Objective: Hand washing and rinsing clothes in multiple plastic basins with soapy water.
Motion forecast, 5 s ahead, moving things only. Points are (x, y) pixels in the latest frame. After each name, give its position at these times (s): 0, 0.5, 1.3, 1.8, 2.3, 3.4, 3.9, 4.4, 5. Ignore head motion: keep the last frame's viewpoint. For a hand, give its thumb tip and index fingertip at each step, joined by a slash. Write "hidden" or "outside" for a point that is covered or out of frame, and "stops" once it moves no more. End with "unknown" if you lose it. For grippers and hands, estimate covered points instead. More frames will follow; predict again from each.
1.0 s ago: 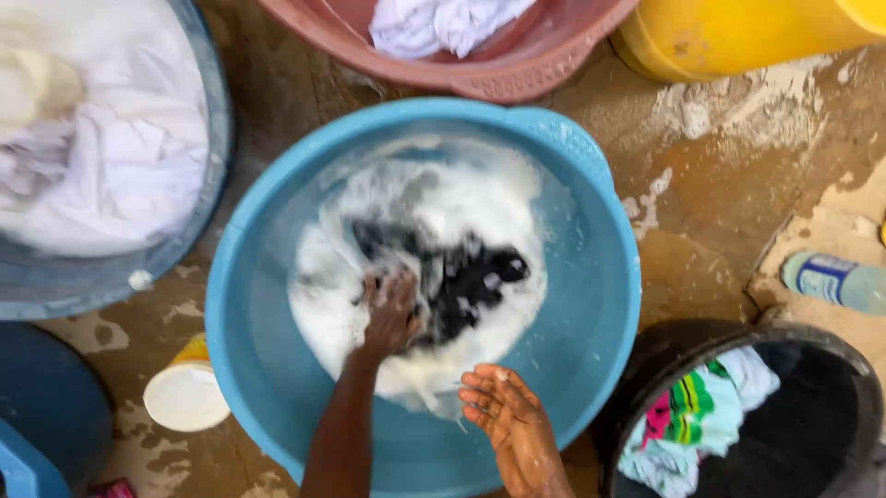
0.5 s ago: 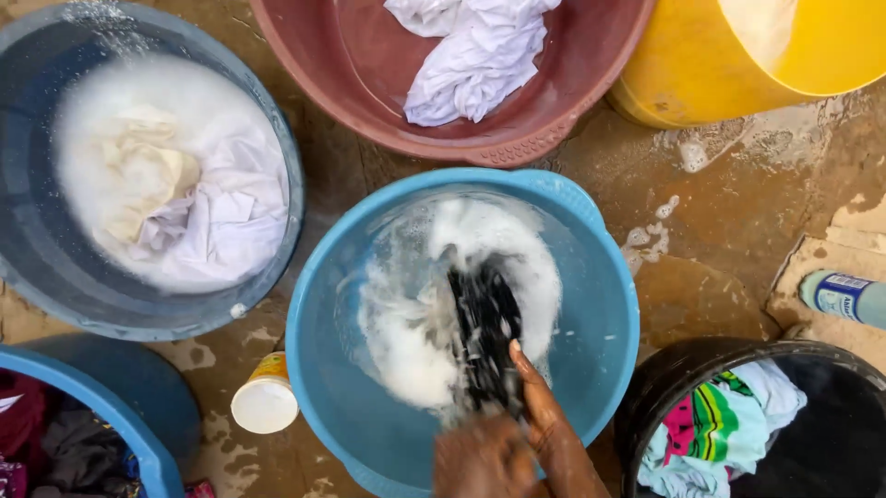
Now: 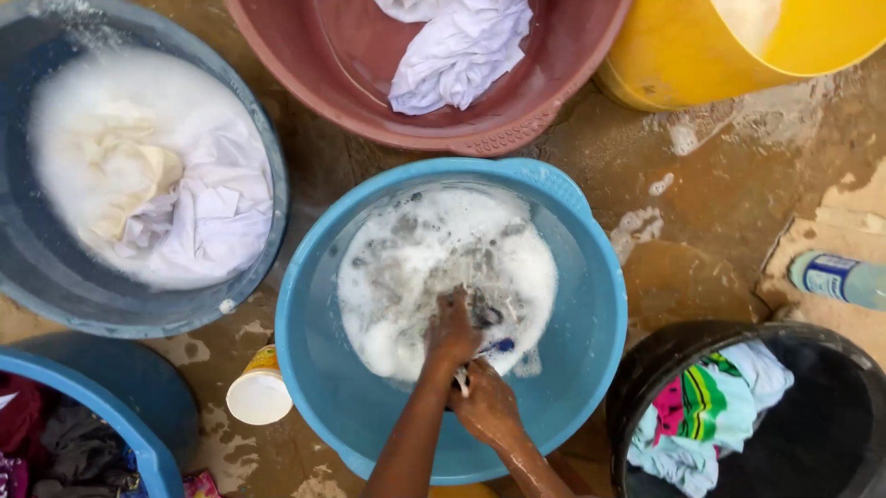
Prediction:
black patterned garment: (478, 332) (489, 373) (475, 296) (480, 299) (480, 357) (471, 313) (449, 304) (480, 346) (470, 376)
left hand: (477, 329)/(463, 288) (491, 337)/(475, 333) (442, 273)/(423, 247) (477, 354)/(475, 353) (475, 325)/(460, 297) (451, 274)/(424, 246) (413, 283)/(401, 283) (489, 367)/(479, 349) (516, 420)/(520, 406)
right hand: (455, 390)/(474, 392) (504, 331)/(495, 349) (524, 349)/(524, 337) (514, 341)/(478, 362) (471, 369)/(465, 363) (552, 323)/(532, 320) (526, 353)/(509, 350) (490, 357)/(480, 352) (500, 351)/(489, 348)

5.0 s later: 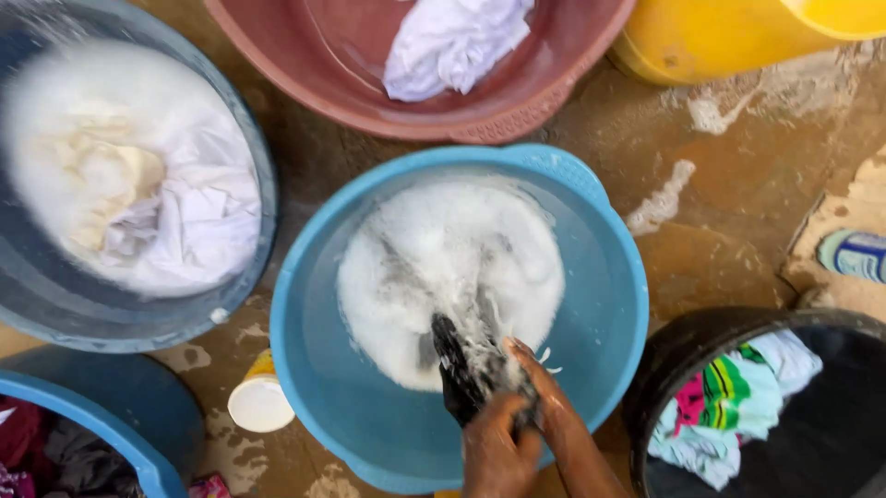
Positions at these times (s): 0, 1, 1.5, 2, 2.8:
black patterned garment: (478, 373) (448, 269) (434, 295) (503, 403) (501, 418)
left hand: (528, 421)/(532, 405) (431, 272)/(419, 229) (406, 325)/(397, 299) (508, 419)/(500, 416) (514, 394)/(445, 346)
right hand: (509, 346)/(497, 341) (545, 351)/(526, 340) (507, 362)/(492, 361) (484, 373)/(446, 373) (535, 371)/(490, 391)

